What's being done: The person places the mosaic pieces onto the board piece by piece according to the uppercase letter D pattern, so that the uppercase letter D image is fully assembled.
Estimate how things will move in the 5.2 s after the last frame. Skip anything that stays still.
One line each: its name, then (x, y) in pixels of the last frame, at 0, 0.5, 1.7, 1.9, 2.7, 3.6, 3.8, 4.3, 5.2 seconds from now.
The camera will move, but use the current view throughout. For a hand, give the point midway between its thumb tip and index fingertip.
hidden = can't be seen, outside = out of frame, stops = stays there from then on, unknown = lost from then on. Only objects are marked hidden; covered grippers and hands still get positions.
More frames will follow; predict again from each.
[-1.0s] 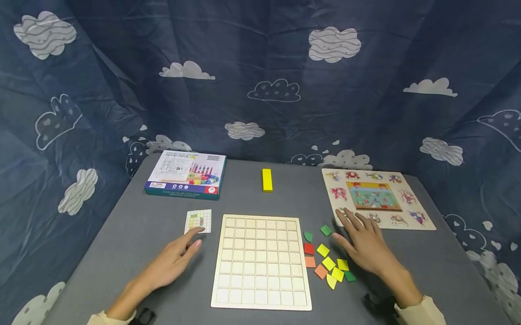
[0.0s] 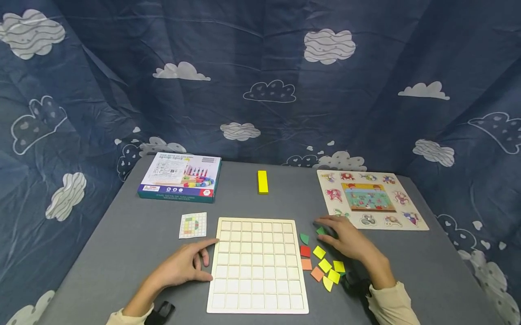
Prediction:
green square tile: (321, 232) (322, 232) (310, 224) (305, 225) (281, 221) (247, 230) (243, 234) (236, 240) (235, 238)
right hand: (324, 228) (325, 230) (316, 223) (311, 224) (288, 221) (255, 230) (251, 233) (247, 241) (245, 238)

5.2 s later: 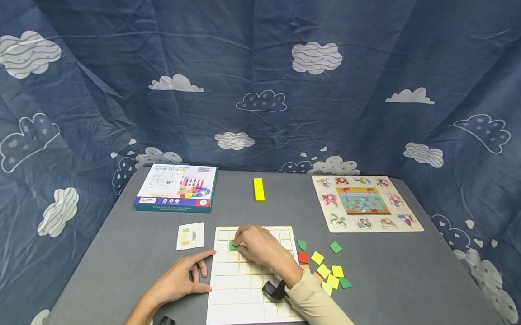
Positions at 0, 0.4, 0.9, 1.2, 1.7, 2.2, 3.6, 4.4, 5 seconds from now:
right hand: (243, 245) (243, 245) (243, 246) (244, 247) (243, 246) (243, 245) (255, 240) (296, 243) (326, 239)

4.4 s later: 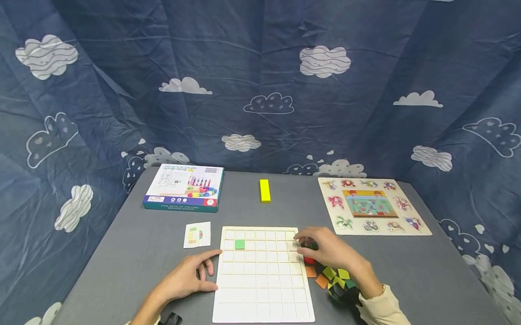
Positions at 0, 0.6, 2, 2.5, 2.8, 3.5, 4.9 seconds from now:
green square tile: (342, 249) (342, 249) (342, 249) (342, 249) (342, 249) (341, 249) (325, 243)
right hand: (302, 244) (332, 240) (345, 252) (345, 252) (345, 252) (343, 251) (327, 243)

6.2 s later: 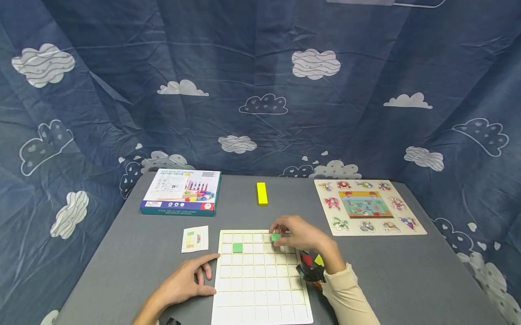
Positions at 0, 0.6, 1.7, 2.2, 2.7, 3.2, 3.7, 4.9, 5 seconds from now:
green square tile: (275, 237) (253, 245) (249, 247) stops
right hand: (279, 238) (258, 247) (255, 249) (257, 248) (257, 249) (275, 251) (299, 255) (324, 259) (324, 259)

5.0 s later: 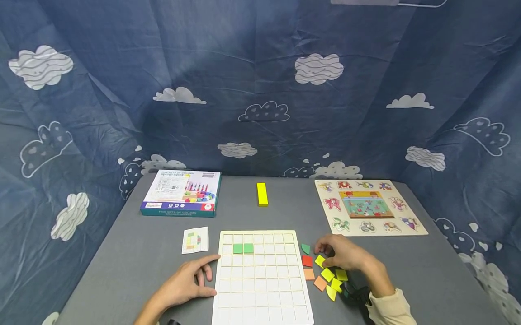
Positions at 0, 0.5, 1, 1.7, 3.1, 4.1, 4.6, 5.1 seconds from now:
yellow square tile: (320, 261) (319, 259) (319, 260) (319, 259) (265, 247) (259, 248) stops
right hand: (324, 260) (325, 259) (325, 259) (326, 255) (274, 241) (270, 243) stops

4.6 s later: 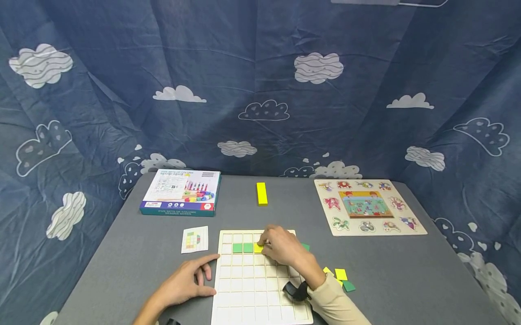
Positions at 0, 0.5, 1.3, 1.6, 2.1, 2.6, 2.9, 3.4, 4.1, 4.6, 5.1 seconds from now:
right hand: (269, 246) (270, 245) (288, 245) (303, 250) (317, 265) (325, 270) (325, 270) (327, 272) (327, 264) (331, 266) (332, 264)

